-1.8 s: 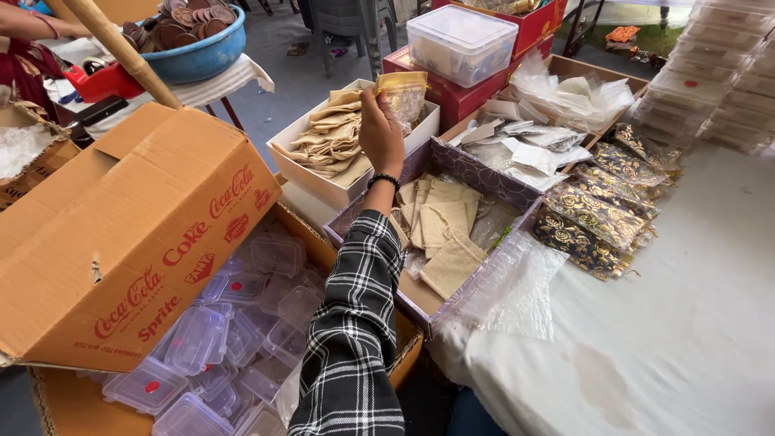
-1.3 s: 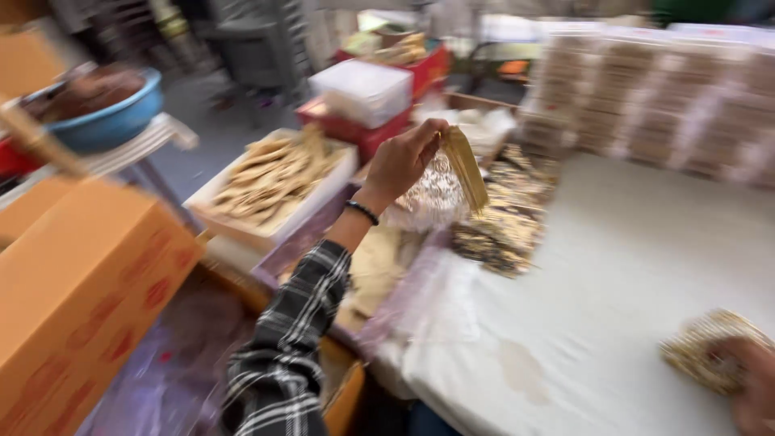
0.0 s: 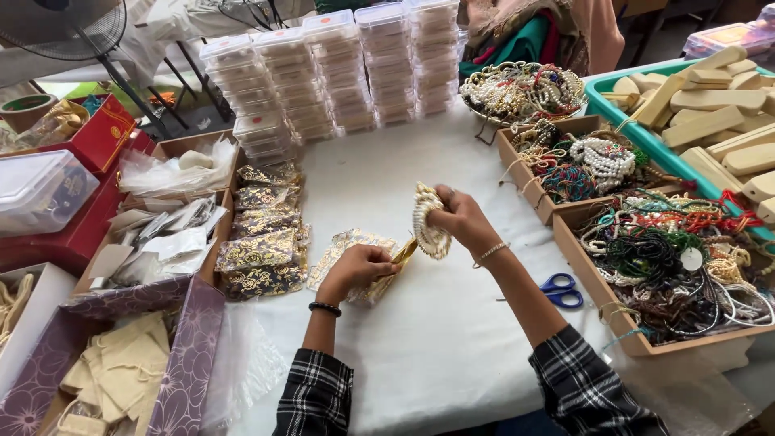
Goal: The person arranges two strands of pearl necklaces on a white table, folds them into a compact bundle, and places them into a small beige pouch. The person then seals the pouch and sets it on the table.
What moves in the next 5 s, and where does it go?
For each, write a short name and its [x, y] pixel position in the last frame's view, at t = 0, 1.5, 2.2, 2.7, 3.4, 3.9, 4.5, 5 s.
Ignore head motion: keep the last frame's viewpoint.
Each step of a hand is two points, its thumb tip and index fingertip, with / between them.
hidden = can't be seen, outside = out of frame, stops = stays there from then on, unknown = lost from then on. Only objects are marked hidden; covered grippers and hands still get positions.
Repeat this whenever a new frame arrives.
sheer gold-patterned pouch: [357, 263] [369, 265] [355, 267] [357, 270] [359, 271] [362, 262] [377, 240] [388, 222]
bundle of pearl necklaces: [430, 222] [380, 225] [399, 234] [365, 239] [356, 247] hidden hidden hidden
left hand: [395, 269]/[389, 270] [385, 250]/[386, 253] [364, 229]/[368, 229] [350, 237]/[351, 238] [345, 238]/[345, 238] [353, 223]/[353, 221] [400, 256]/[378, 243] [380, 241]/[374, 233]
right hand: [431, 214]/[424, 206] [389, 209]/[378, 200] [399, 214]/[389, 222] [376, 223]/[355, 221] [365, 240]/[362, 232] [377, 229]/[371, 223] [402, 204]/[394, 197] [426, 197]/[421, 195]

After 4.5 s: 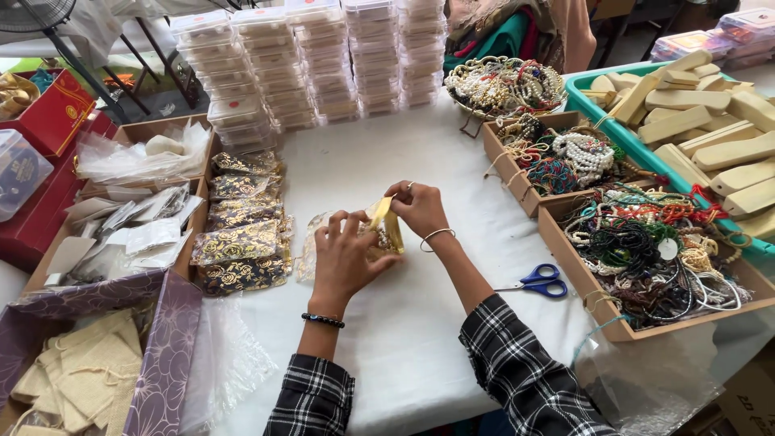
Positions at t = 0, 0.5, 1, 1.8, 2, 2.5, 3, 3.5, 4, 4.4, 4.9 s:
sheer gold-patterned pouch: [369, 237] [382, 219] [363, 226] [399, 209] [398, 197] [380, 208] [384, 215] [383, 216] [379, 219] [377, 222] [375, 213]
left hand: [396, 254]/[372, 241] [374, 239]/[368, 230] [345, 219]/[341, 225] [401, 254]/[401, 252] [367, 219]/[368, 237] [348, 214]/[362, 218] [359, 218]/[370, 218] [359, 221]/[363, 213] [358, 221]/[362, 216] [358, 222]/[365, 222] [344, 217]/[354, 216]
right hand: [395, 200]/[387, 193] [420, 194]/[415, 191] [401, 217]/[398, 208] [440, 173]/[440, 171] [451, 165]/[452, 162] [386, 234]/[387, 202] [385, 228]/[387, 209] [390, 220]/[387, 210] [385, 224]/[382, 216] [384, 226]/[383, 219] [384, 233]/[382, 215]

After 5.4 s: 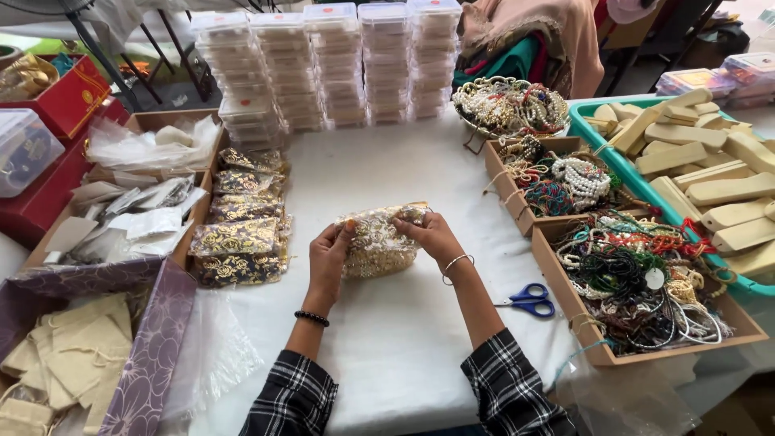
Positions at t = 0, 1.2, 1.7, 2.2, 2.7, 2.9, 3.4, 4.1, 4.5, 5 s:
sheer gold-patterned pouch: [381, 240] [380, 235] [380, 223] [376, 223] [384, 228] [390, 233] [383, 232] [382, 229] [386, 244] [388, 245]
left hand: [350, 227]/[358, 235] [347, 226]/[354, 226] [342, 204]/[348, 200] [348, 247]/[358, 236] [362, 252]/[368, 245] [363, 244]/[352, 239] [360, 262]/[362, 249] [354, 254]/[358, 246] [357, 252]/[362, 239] [371, 271]/[361, 249]
right hand: [396, 225]/[394, 227] [402, 213]/[399, 212] [410, 194]/[408, 192] [403, 242]/[399, 236] [419, 239]/[425, 223] [417, 235]/[427, 233] [406, 259]/[401, 236] [411, 247]/[410, 238] [416, 248]/[415, 241] [422, 265]/[418, 251]

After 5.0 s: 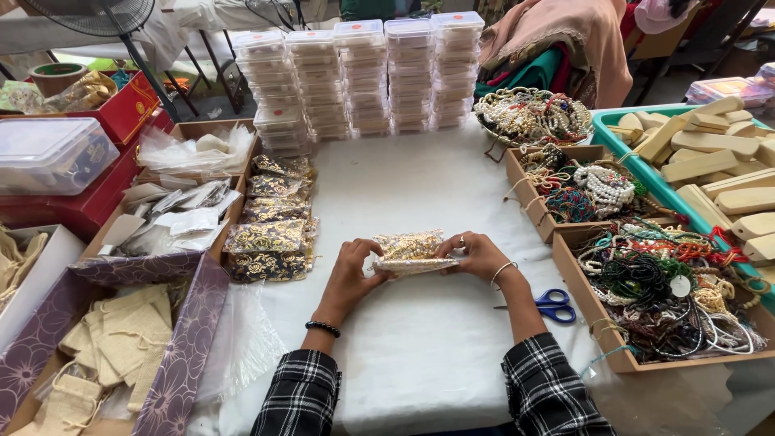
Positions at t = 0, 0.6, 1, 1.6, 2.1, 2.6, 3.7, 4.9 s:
left hand: [392, 277]/[382, 255] [385, 269]/[382, 260] [394, 275]/[392, 264] [397, 289]/[397, 271] [393, 280]/[397, 270] [379, 259]/[382, 251] [389, 259]/[387, 242] [384, 248]/[384, 246]
right hand: [442, 273]/[439, 259] [443, 263]/[446, 255] [457, 254]/[454, 259] [443, 261]/[446, 255] [444, 262]/[436, 259] [440, 268]/[432, 255] [451, 250]/[433, 240] [441, 245]/[443, 256]

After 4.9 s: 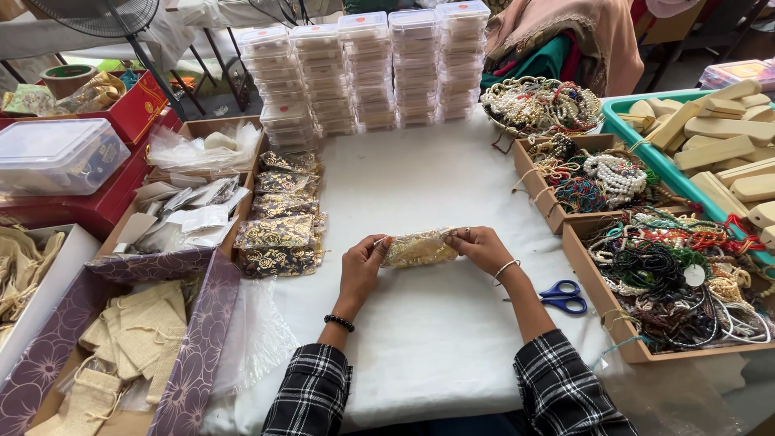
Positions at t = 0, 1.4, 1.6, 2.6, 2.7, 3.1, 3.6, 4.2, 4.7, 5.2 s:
sheer gold-patterned pouch: [419, 248] [418, 251] [415, 249] [411, 256] [410, 255] [401, 249] [395, 246] [391, 244] [405, 246] [397, 247]
left hand: [390, 241]/[390, 239] [394, 246]/[389, 267] [388, 240]/[383, 268] [412, 288]/[399, 266] [403, 279]/[398, 261] [379, 257]/[379, 249] [408, 265]/[410, 255] [408, 268]/[404, 271] [380, 256]/[384, 227] [372, 250]/[374, 249]
right hand: [447, 238]/[449, 249] [441, 247]/[434, 218] [433, 248]/[438, 226] [432, 259]/[436, 253] [431, 256]/[436, 253] [422, 261]/[423, 255] [420, 245]/[423, 240] [402, 253]/[407, 249] [418, 261]/[415, 250] [396, 274]/[394, 236]

